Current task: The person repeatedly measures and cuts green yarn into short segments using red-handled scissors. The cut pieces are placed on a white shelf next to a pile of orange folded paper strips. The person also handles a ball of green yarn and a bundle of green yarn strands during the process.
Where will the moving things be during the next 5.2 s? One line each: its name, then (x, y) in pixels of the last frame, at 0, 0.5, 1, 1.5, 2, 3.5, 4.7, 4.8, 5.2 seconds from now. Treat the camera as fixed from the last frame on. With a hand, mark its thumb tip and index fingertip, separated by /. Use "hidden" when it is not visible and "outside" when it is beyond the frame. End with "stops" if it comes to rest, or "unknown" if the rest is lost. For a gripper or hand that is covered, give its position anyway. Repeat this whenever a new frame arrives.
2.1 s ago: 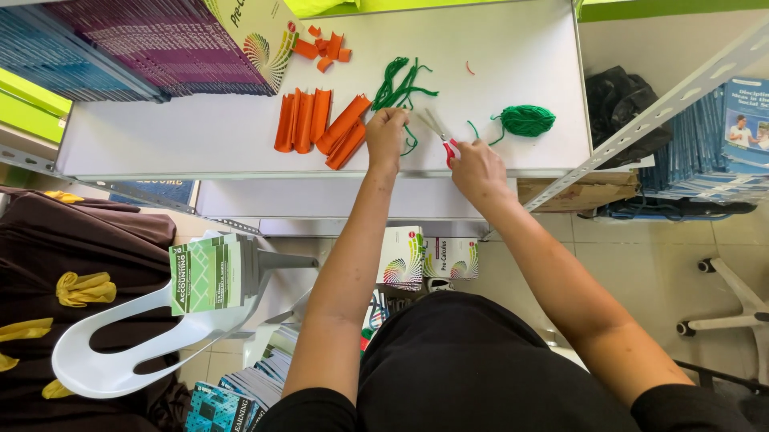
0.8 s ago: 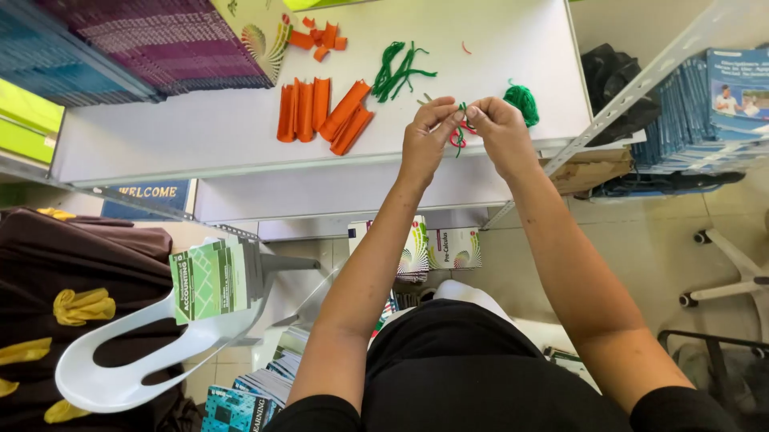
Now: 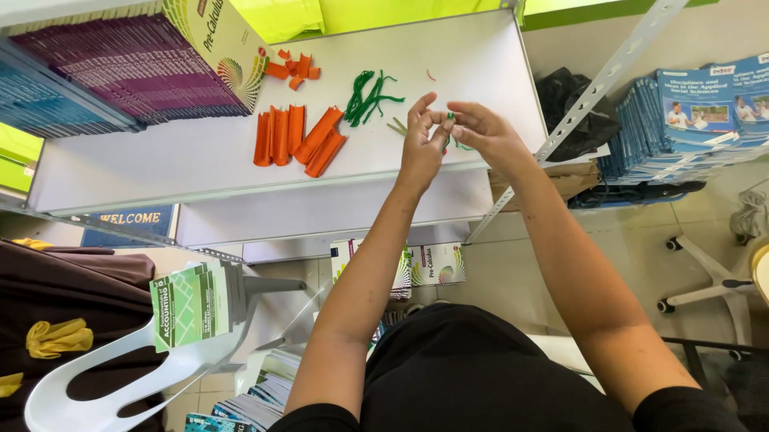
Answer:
small bundle of green yarn strands: (451, 130) (412, 148) (408, 124) (391, 138) (392, 163) (414, 181) (397, 172) stops
left hand: (449, 120)/(453, 123) (394, 109)/(399, 111) (395, 112)/(398, 104) (352, 131)/(355, 132) (354, 173)/(351, 168) (426, 163)/(416, 143) (405, 154)/(408, 158) stops
right hand: (456, 126)/(453, 111) (472, 141)/(463, 136) (402, 135)/(400, 110) (430, 140)/(429, 145) (430, 153)/(428, 156) (428, 171)/(417, 160) (430, 159)/(429, 156) (424, 153)/(428, 149) (420, 157)/(430, 152)

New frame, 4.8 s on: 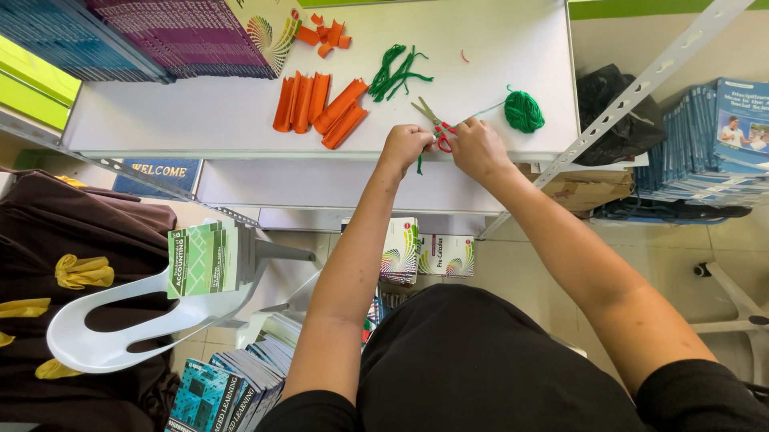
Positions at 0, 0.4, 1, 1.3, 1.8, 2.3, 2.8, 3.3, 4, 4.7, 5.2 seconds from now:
red-handled scissors: (437, 124) (439, 125) (455, 175) (449, 167) (444, 163) (441, 161) (440, 160) (420, 114) (417, 119) stops
small bundle of green yarn strands: (421, 156) (419, 157) (418, 154) (419, 158) (418, 160) (419, 160) (418, 158) (400, 144) (407, 143) (423, 129) (424, 129)
left hand: (433, 137)/(435, 141) (431, 138)/(433, 142) (424, 134)/(427, 138) (422, 133)/(423, 139) (420, 132)/(420, 137) (419, 130)/(420, 137) (417, 130)/(419, 135) (397, 120)/(400, 121) (404, 119)/(408, 121) (425, 108)/(426, 103) (425, 107)/(427, 100)
right hand: (451, 138)/(456, 134) (447, 142)/(458, 138) (465, 190)/(463, 185) (460, 180)/(451, 175) (454, 179)/(446, 173) (452, 178)/(442, 170) (447, 180)/(442, 171) (432, 135)/(435, 133) (457, 124)/(452, 118) (430, 108)/(428, 117) (427, 109)/(430, 119)

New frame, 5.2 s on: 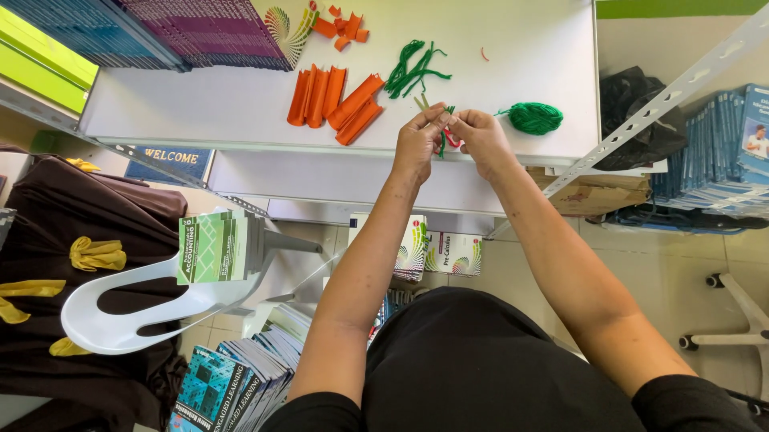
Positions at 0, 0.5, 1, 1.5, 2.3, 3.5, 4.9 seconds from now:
red-handled scissors: (442, 127) (442, 127) (442, 127) (442, 127) (442, 127) (442, 127) (460, 132)
ball of green yarn: (535, 118) (535, 118) (535, 118) (535, 118) (535, 118) (513, 122) (506, 76)
small bundle of green yarn strands: (443, 136) (443, 139) (463, 129) (465, 131) (427, 123) (433, 155) (412, 152)
left hand: (446, 113)/(448, 106) (444, 112)/(450, 111) (444, 109)/(436, 90) (450, 110)/(454, 105) (393, 118)/(395, 119) (439, 130)/(443, 132) (414, 132)/(415, 136)
right hand: (448, 116)/(450, 125) (460, 120)/(466, 102) (452, 111)/(447, 119) (454, 112)/(446, 119) (468, 122)/(471, 126) (496, 150)/(498, 116) (485, 142)/(488, 140)

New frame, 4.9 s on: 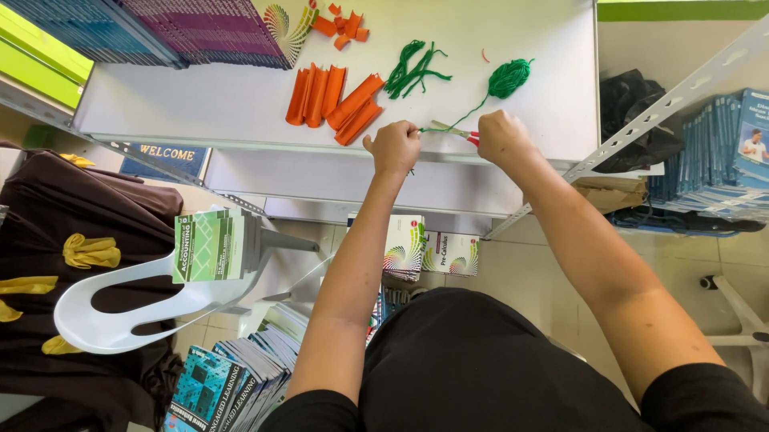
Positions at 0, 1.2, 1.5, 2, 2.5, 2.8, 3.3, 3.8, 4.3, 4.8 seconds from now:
red-handled scissors: (463, 134) (432, 163) (431, 163) (431, 161) (436, 151) (445, 118) (469, 121) stops
small bundle of green yarn strands: (413, 154) (406, 172) (403, 174) (405, 172) (408, 169) (414, 160) (411, 162) (410, 158) (432, 132) (437, 137)
left hand: (416, 133)/(417, 137) (406, 150)/(412, 152) (407, 150)/(412, 153) (411, 148)/(414, 151) (412, 142)/(414, 144) (415, 137)/(415, 138) (414, 141)/(412, 140) (415, 137)/(414, 136) (434, 115)/(435, 112) (445, 118)/(445, 114)
right hand: (487, 145)/(490, 142) (444, 177)/(436, 178) (445, 176)/(435, 179) (445, 177)/(435, 177) (444, 169)/(439, 169) (463, 134)/(463, 118) (499, 134)/(483, 126) (437, 140)/(434, 137) (442, 116)/(443, 116) (451, 116)/(461, 115)

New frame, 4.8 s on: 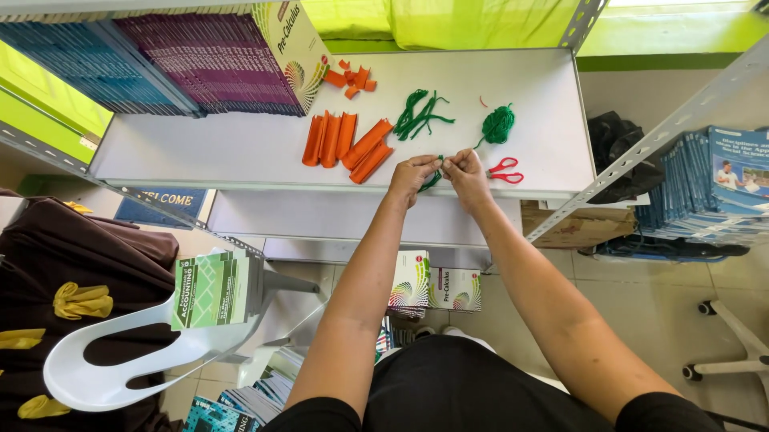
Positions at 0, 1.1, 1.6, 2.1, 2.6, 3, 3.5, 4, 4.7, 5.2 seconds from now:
small bundle of green yarn strands: (433, 179) (439, 185) (442, 165) (424, 153) (413, 172) (409, 181) (408, 184) (422, 190) (436, 183) (435, 182)
left hand: (439, 162)/(438, 157) (442, 161)/(445, 161) (430, 148)/(433, 145) (388, 138)/(393, 141) (370, 166)/(375, 165) (368, 182)/(369, 179) (367, 188)/(351, 183) (390, 188)/(375, 164) (436, 182)/(440, 183) (430, 181)/(435, 184)
right hand: (446, 160)/(454, 158) (450, 164)/(451, 159) (443, 170)/(442, 162) (452, 160)/(452, 159) (447, 172)/(446, 174) (445, 180)/(446, 183) (445, 181)/(445, 183) (446, 180)/(445, 182) (445, 186)/(446, 186) (489, 169)/(486, 164)

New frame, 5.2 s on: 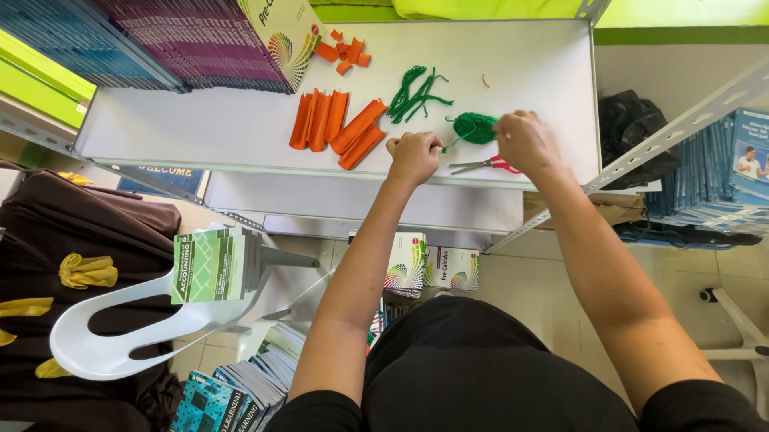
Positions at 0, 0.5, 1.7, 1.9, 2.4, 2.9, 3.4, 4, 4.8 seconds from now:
red-handled scissors: (487, 163) (486, 155) (450, 172) (448, 171) (447, 171) (449, 172) (467, 164) (448, 174) hidden
small bundle of green yarn strands: (442, 150) (442, 150) (423, 163) (423, 163) (424, 165) (423, 165) (409, 147) (436, 139) (442, 166)
left hand: (437, 148)/(442, 152) (439, 149)/(442, 152) (425, 148)/(430, 147) (427, 147)/(432, 148) (427, 148)/(433, 148) (426, 148)/(432, 147) (406, 124)/(408, 122) (432, 122)/(427, 108) (430, 132)/(437, 115)
right hand: (500, 137)/(497, 131) (511, 161)/(505, 150) (462, 185)/(453, 180) (459, 183)/(452, 181) (458, 186)/(451, 182) (459, 190)/(453, 183) (489, 171)/(479, 165) (436, 127)/(426, 129) (439, 131)/(434, 136)

